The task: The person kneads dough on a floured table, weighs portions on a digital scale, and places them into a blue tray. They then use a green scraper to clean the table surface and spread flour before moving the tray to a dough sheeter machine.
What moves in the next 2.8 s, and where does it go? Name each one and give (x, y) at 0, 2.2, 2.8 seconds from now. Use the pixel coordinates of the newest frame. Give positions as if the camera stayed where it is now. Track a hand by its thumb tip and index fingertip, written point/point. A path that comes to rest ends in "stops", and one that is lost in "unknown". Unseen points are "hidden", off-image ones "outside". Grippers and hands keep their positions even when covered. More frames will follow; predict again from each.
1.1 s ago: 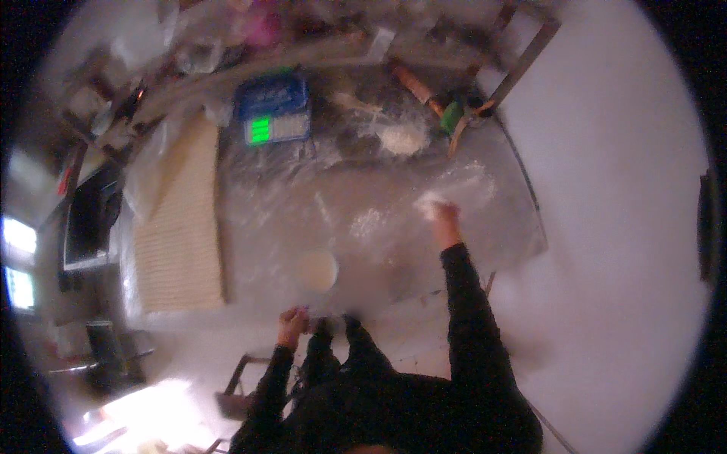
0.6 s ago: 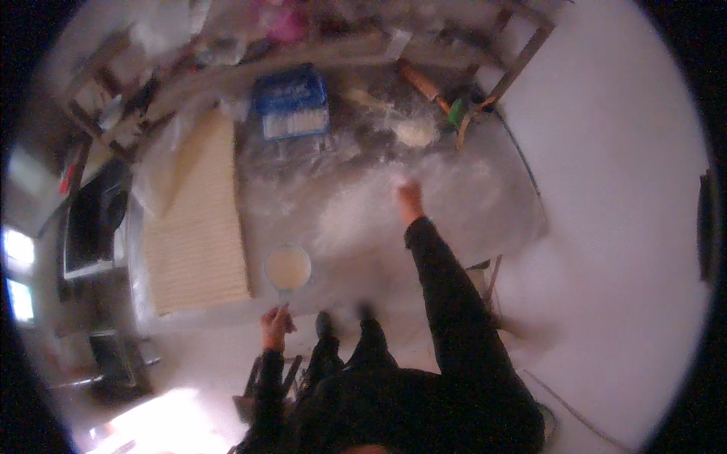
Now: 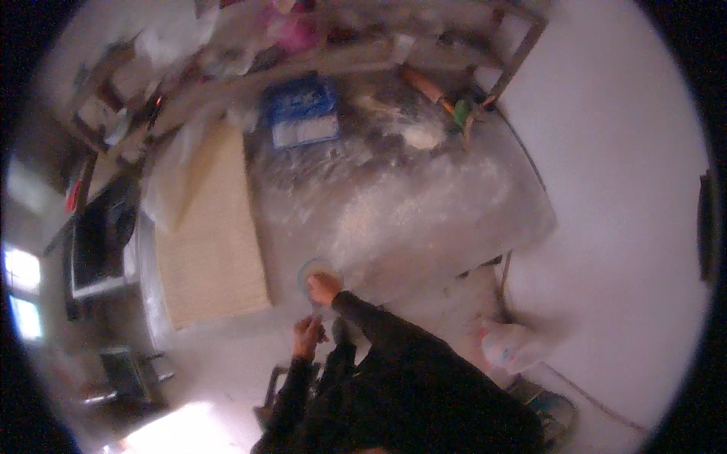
small round flour scoop with handle: (318, 278) (357, 244) (304, 250)
left hand: (314, 321)/(319, 329) (355, 284)/(358, 294) (305, 284)/(312, 291)
right hand: (310, 290)/(310, 286) (479, 227)/(480, 228) (346, 209)/(342, 199)

